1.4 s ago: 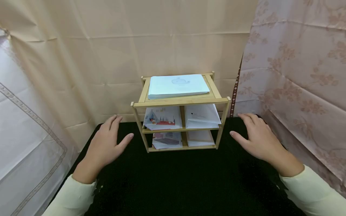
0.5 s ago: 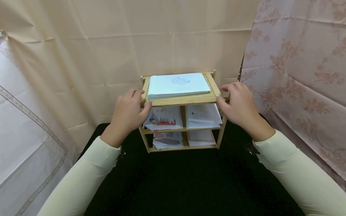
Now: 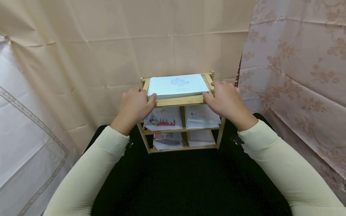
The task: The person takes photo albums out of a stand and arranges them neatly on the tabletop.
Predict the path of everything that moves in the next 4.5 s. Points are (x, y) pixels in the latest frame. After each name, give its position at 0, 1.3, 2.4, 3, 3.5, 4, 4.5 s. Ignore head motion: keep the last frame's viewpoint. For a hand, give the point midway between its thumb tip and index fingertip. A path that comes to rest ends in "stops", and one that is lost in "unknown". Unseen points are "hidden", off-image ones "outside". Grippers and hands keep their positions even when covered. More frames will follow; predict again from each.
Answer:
light blue whale-cover photo albums: (178, 86) (176, 85) (178, 87) (178, 89) (176, 93) (177, 95) (178, 98)
left hand: (151, 100) (154, 94) (152, 93) (152, 97) (150, 101) (149, 106) (149, 110)
right hand: (208, 88) (204, 93) (206, 91) (208, 93) (208, 94) (209, 99) (211, 102)

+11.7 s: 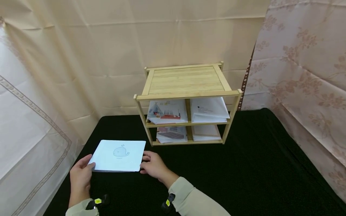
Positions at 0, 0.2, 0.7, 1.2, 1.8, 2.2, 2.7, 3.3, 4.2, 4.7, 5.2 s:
left hand: (93, 158) (93, 159) (94, 158) (91, 159) (103, 139) (120, 120) (132, 117) (144, 118) (155, 122) (156, 122) (157, 122)
right hand: (141, 158) (141, 158) (142, 158) (140, 159) (142, 152) (145, 145) (152, 137) (171, 122) (180, 119) (178, 122) (176, 123)

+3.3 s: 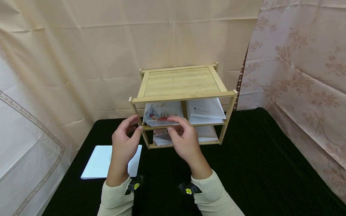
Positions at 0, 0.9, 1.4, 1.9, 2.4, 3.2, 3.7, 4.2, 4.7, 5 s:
white photo albums with pink and blue illustration: (163, 113) (163, 113) (163, 113) (164, 113) (165, 115) (165, 118) (165, 120) (165, 123) (165, 125) (165, 127)
left hand: (140, 120) (151, 124) (153, 125) (154, 124) (153, 125) (150, 127) (148, 128) (148, 128) (148, 132) (148, 132)
right hand: (168, 124) (176, 121) (175, 123) (173, 124) (178, 123) (179, 126) (179, 127) (180, 133) (181, 132) (183, 130)

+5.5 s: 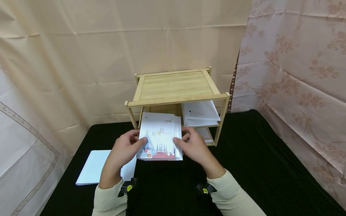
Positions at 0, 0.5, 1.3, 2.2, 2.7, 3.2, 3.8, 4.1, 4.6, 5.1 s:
white photo albums with pink and blue illustration: (160, 136) (165, 143) (166, 156) (162, 163) (160, 165) (161, 168) (160, 168) (161, 168) stops
left hand: (145, 134) (145, 143) (142, 158) (139, 165) (139, 168) (139, 169) stops
right hand: (178, 133) (176, 141) (174, 153) (167, 163) (167, 166) (167, 169) (167, 171) (168, 171) stops

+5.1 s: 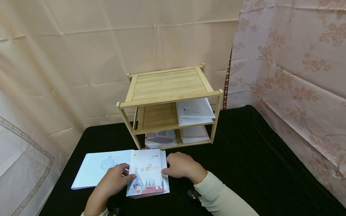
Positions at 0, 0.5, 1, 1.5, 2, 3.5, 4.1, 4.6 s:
left hand: (134, 172) (135, 167) (141, 158) (152, 148) (166, 136) (182, 131) (184, 132) (185, 133)
right hand: (166, 172) (171, 168) (173, 162) (179, 151) (187, 142) (207, 125) stops

